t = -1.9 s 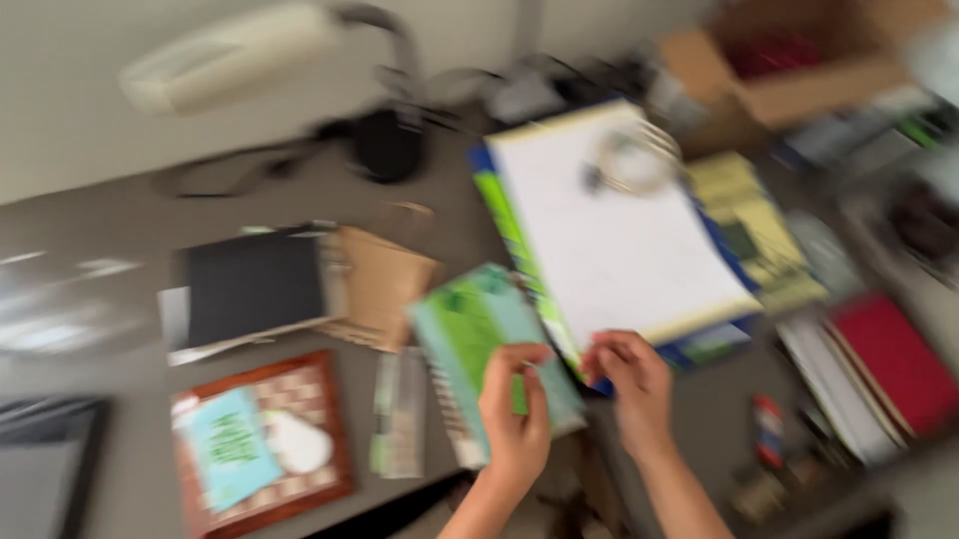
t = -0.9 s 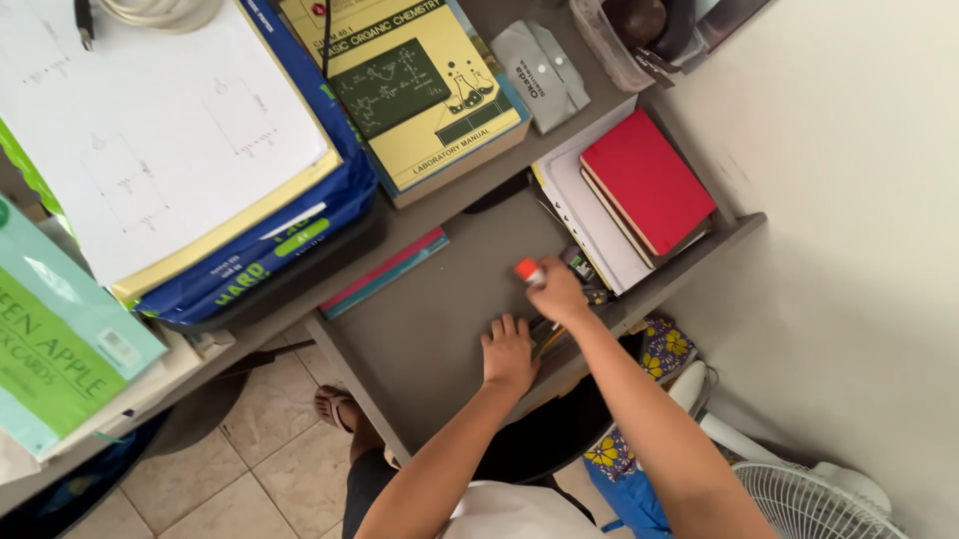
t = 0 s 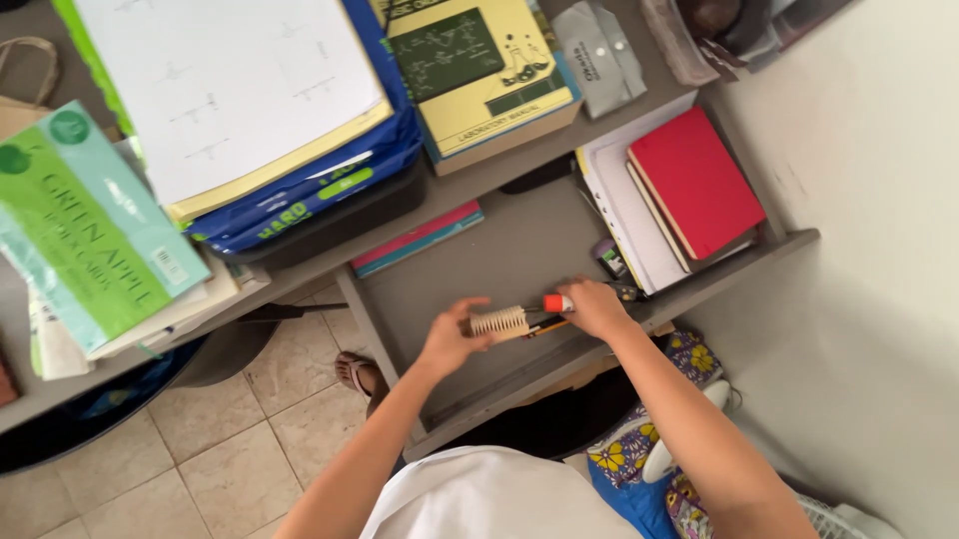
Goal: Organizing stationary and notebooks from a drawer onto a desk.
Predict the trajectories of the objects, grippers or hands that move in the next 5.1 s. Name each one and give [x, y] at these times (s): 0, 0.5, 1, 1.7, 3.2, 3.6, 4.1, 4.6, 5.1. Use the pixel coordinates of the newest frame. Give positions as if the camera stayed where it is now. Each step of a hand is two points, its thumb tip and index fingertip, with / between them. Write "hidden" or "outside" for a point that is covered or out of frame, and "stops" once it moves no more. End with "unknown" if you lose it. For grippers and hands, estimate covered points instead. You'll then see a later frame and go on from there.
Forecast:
glue stick with orange cap: [562, 302] [542, 322] [532, 323] [204, 319] [29, 287] [7, 294] outside outside outside
small wooden brush: [499, 322] [462, 318] [467, 317] outside outside outside outside outside [25, 325]
yellow pencil: [542, 329] [570, 324] [600, 319] [176, 383] outside stops
black pen: [539, 320] [531, 334] [508, 319] [183, 308] outside outside outside outside hidden
green pen: hidden hidden hidden [172, 276] [4, 264] outside outside stops
left hand: [494, 334]/[486, 304] [458, 320]/[440, 293] [459, 313]/[440, 283] outside outside outside outside outside [27, 313]/[19, 286]
right hand: [563, 316]/[558, 297] [557, 340]/[536, 309] [543, 329]/[533, 308] [189, 344]/[201, 314] [11, 303]/[33, 296] outside/[21, 288] outside outside outside

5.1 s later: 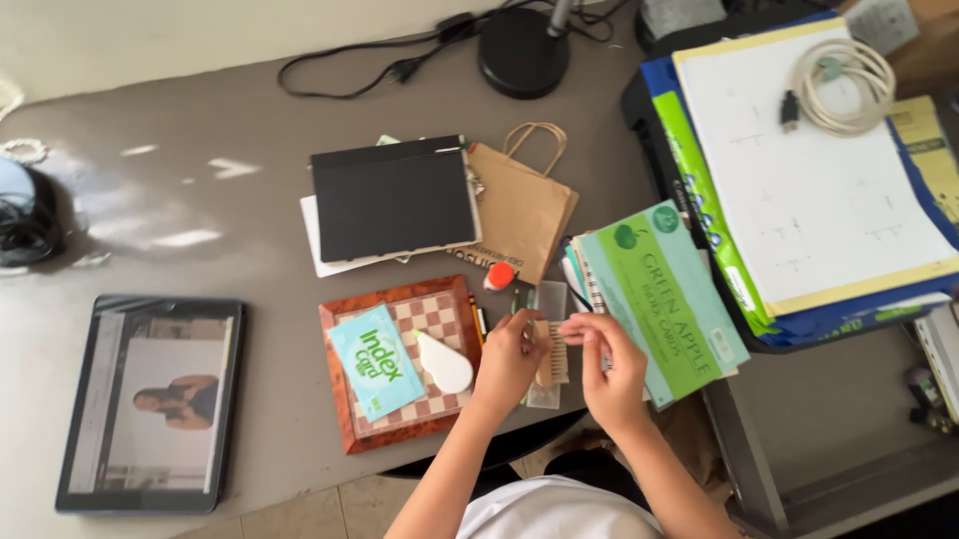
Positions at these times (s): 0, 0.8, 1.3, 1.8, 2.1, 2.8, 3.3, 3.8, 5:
small black bottle: [929, 419] [929, 419] [924, 411] [880, 418] [854, 416] [832, 431] [840, 409] [700, 426] [502, 318]
purple and black ink cartridge: [922, 385] [922, 385] [922, 385] [922, 385] [922, 385] [903, 384] [878, 399] [752, 400] [572, 349]
left hand: [550, 343]/[540, 318] [847, 400]/[875, 388] [906, 457]/[915, 437] [889, 439]/[918, 398] [869, 433]/[865, 407] [849, 447]/[838, 424] [871, 416]/[857, 402] [745, 435]/[710, 411] [511, 327]/[498, 295]
right hand: [588, 326]/[577, 314] [907, 387]/[915, 368] [935, 422]/[939, 402] [874, 433]/[882, 407] [912, 409]/[915, 394] [900, 398]/[905, 373] [900, 412]/[890, 374] [777, 424]/[751, 367] [574, 369]/[565, 335]

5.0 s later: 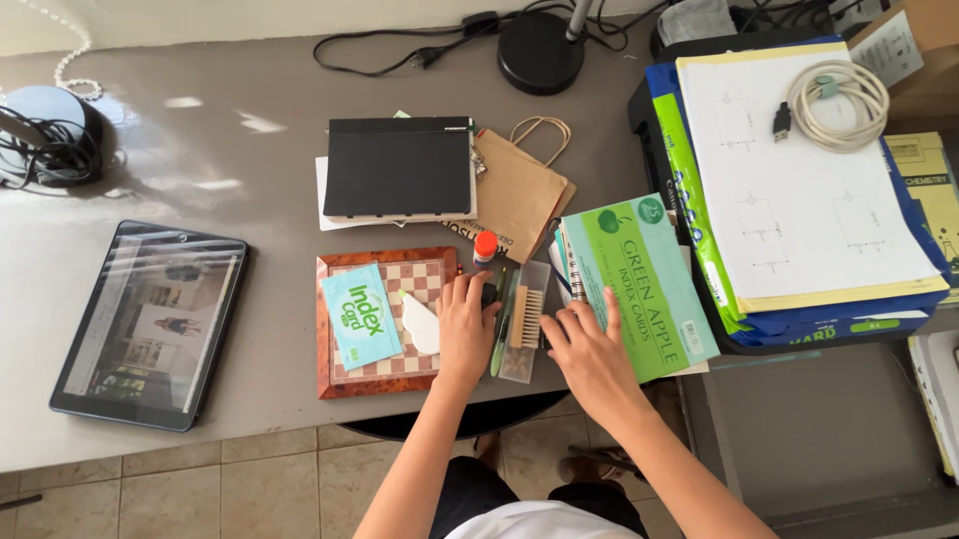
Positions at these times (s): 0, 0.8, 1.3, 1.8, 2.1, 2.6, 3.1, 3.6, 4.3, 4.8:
notebook stack with red cover: outside outside outside outside outside outside outside [863, 382] [495, 337] [373, 246]
left hand: [496, 305]/[486, 271] [747, 432]/[788, 416] [873, 453]/[871, 433] [919, 426]/[907, 413] [933, 415]/[919, 402] [916, 401]/[904, 391] outside/[947, 364] [818, 405]/[745, 340] [475, 395]/[458, 359] [385, 294]/[369, 275]
right hand: [551, 352]/[546, 316] [829, 367]/[836, 350] outside/[950, 426] outside/[923, 424] outside/[923, 430] outside outside [931, 431]/[898, 394] [550, 322]/[547, 284] [505, 343]/[484, 305]

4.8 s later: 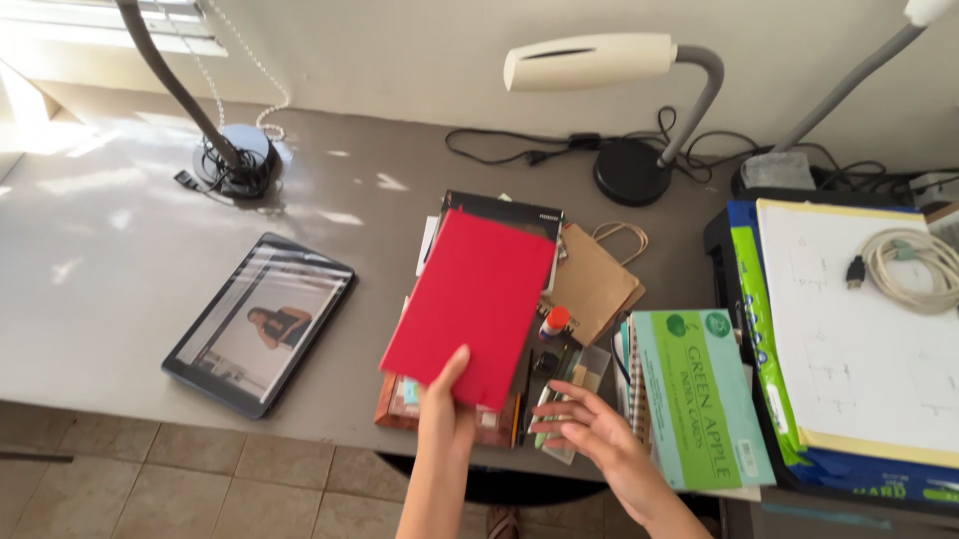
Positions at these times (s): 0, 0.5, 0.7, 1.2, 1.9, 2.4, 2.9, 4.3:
glue stick with orange cap: [554, 323] [554, 323] [554, 323] [554, 323] [554, 323] [554, 323] [530, 348] [542, 331]
notebook stack with red cover: [469, 307] [498, 227] [499, 225] [494, 229] [493, 226] [491, 233] [484, 224] [484, 224]
brown paper bag with handles: [589, 284] [589, 284] [589, 284] [581, 297] [593, 272] [614, 275] [596, 275] [596, 275]
left hand: [464, 351]/[449, 332] [498, 253]/[484, 249] [490, 268]/[485, 267] [476, 259]/[486, 268] [472, 259]/[488, 269] [477, 267]/[490, 271] [506, 386]/[505, 342] [833, 502]/[872, 478]
right hand: [566, 425]/[550, 385] [627, 325]/[611, 305] [603, 295]/[610, 271] [600, 289]/[634, 266] [641, 234]/[641, 239] [658, 233]/[666, 222] [558, 294]/[554, 279] [907, 502]/[912, 482]

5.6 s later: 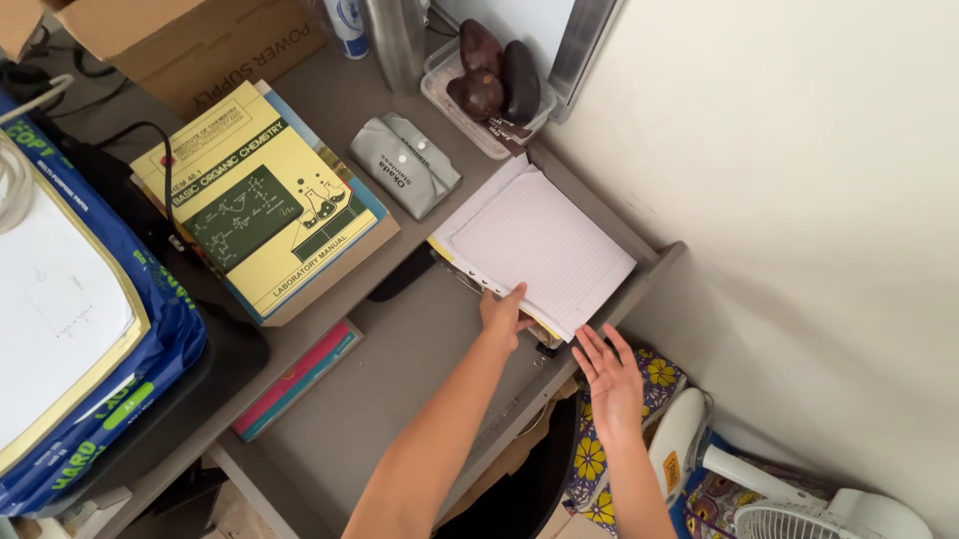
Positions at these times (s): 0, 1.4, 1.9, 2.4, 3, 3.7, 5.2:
stack of lined and yellow papers: [535, 249] outside outside outside outside outside outside
left hand: [524, 288]/[503, 281] outside outside outside outside outside [533, 292]/[513, 284]
right hand: [611, 349]/[605, 327] [37, 497]/[46, 407] outside outside outside outside [573, 363]/[574, 325]

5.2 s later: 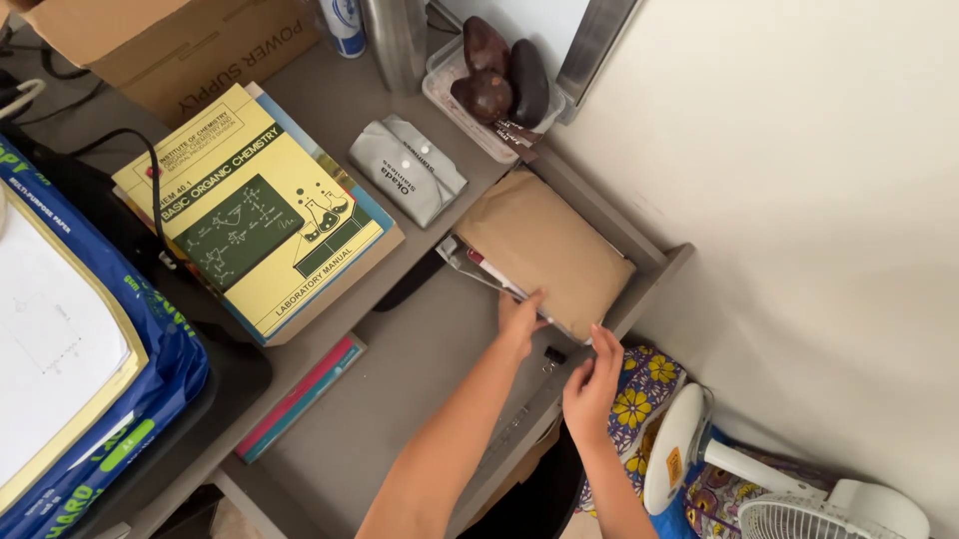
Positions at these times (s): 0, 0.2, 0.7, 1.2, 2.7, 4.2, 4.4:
brown envelope with documents: [542, 252] [549, 248] [529, 371] [362, 500] outside hidden hidden
left hand: [543, 291]/[521, 282] [544, 282]/[525, 267] [477, 398]/[474, 366] outside/[298, 483] outside outside outside
right hand: [592, 365]/[594, 327] [588, 376]/[585, 350] [610, 356]/[572, 349] [446, 485]/[452, 442] outside outside [424, 521]/[418, 500]

